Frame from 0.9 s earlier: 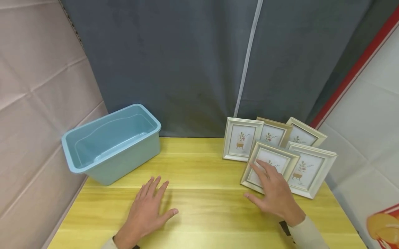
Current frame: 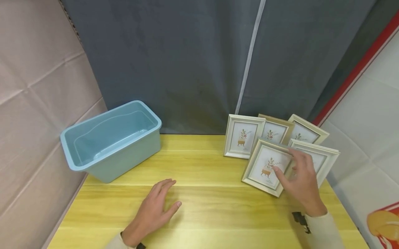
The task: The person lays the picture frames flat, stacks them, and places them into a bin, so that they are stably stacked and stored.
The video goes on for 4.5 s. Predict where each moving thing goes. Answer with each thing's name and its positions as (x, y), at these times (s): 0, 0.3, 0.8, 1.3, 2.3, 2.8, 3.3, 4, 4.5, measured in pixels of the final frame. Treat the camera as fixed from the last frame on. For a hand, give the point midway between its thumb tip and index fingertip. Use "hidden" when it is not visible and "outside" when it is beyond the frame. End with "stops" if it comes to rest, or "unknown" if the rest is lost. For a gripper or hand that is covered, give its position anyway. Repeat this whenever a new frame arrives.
champagne picture frame: (269, 167) (269, 167) (269, 167) (269, 169) (252, 175) (237, 183) (231, 188) (231, 181) (230, 180)
left hand: (177, 193) (182, 194) (188, 191) (192, 189) (207, 180) (215, 175) (219, 177) (215, 184) (211, 188)
right hand: (284, 160) (292, 157) (293, 156) (291, 156) (274, 162) (258, 167) (253, 171) (254, 166) (252, 163)

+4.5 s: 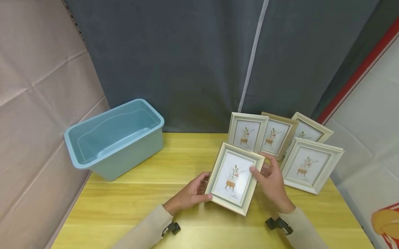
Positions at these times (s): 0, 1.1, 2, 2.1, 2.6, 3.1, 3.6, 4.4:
champagne picture frame: (233, 178) (228, 171) (217, 190) (215, 190) (210, 196) stops
left hand: (214, 187) (203, 177) (188, 181) (187, 180) (183, 183) stops
right hand: (256, 162) (254, 164) (238, 179) (236, 180) (231, 188) (231, 191) stops

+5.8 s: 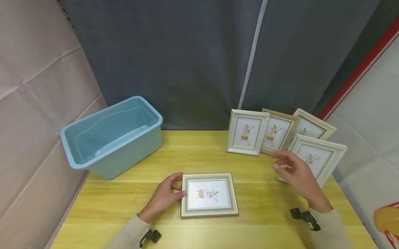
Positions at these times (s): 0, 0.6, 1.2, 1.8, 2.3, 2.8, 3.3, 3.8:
white picture frame with gold trim: (311, 160) (311, 160) (311, 160) (311, 160) (309, 164) (306, 166) (293, 165) (279, 168)
right hand: (274, 160) (305, 149) (335, 143) (345, 145) (337, 150) (333, 153) (318, 153) (305, 155)

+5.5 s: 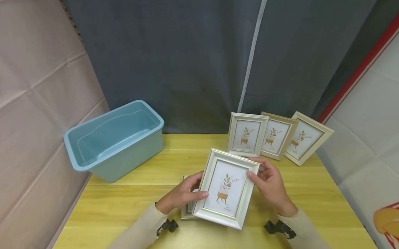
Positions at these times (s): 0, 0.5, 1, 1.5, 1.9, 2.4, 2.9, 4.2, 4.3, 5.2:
white picture frame with gold trim: (226, 188) (226, 185) (228, 176) (227, 171) (226, 170) (221, 173) (217, 184) (210, 192) stops
left hand: (212, 183) (207, 189) (200, 182) (199, 179) (200, 176) (193, 174) (188, 177) (183, 179) (182, 179) (184, 181)
right hand: (250, 168) (251, 167) (256, 163) (256, 164) (254, 167) (246, 167) (241, 172) (232, 184) stops

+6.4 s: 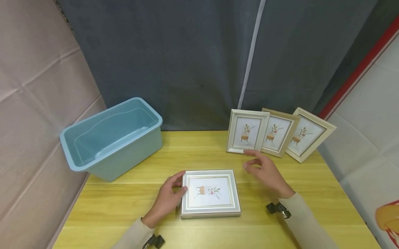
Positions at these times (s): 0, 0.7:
right hand: (244, 160) (265, 125)

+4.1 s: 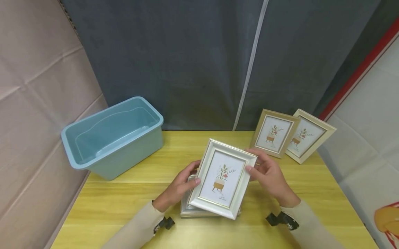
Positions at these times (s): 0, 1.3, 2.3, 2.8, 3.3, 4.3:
white picture frame with gold trim: (223, 178) (221, 173) (218, 172) (216, 183) (211, 186) (210, 188)
left hand: (203, 171) (194, 179) (191, 178) (189, 180) (185, 177) (184, 179)
right hand: (248, 160) (248, 163) (244, 174) (241, 176) (235, 180) (232, 183)

